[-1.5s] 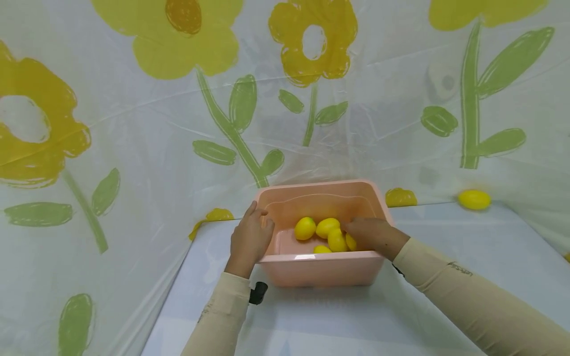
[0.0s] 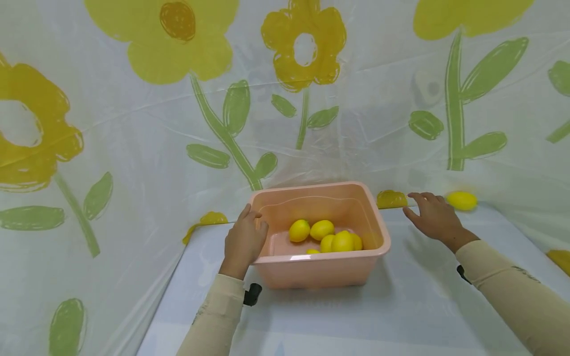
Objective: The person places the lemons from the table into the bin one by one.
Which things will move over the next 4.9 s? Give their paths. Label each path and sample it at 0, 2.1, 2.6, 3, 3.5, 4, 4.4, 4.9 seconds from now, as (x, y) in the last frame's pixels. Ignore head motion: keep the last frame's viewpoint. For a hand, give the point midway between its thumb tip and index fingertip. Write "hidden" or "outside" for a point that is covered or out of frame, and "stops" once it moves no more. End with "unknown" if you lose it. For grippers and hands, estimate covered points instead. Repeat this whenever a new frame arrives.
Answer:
yellow lemon: (461, 201) (455, 198) (457, 204) (458, 209) (460, 215) (455, 221) (448, 228) (428, 225)
right hand: (405, 204) (461, 205) unknown

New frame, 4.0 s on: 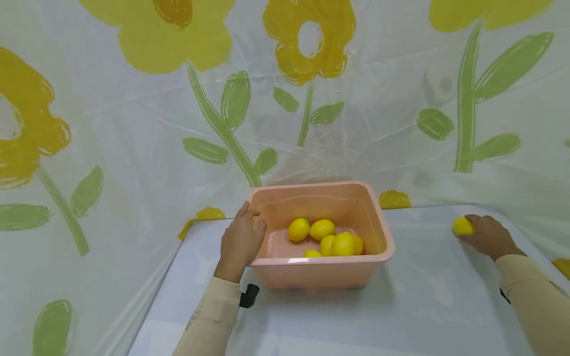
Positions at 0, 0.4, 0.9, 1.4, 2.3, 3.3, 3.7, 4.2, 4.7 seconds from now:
yellow lemon: (464, 227) (457, 234) (437, 231) (429, 233) (391, 217) (339, 215) (328, 217) (324, 223) (324, 232)
right hand: (468, 228) (459, 235) (433, 232) (426, 235) (387, 218) (332, 218) (324, 218) (320, 223) (319, 234)

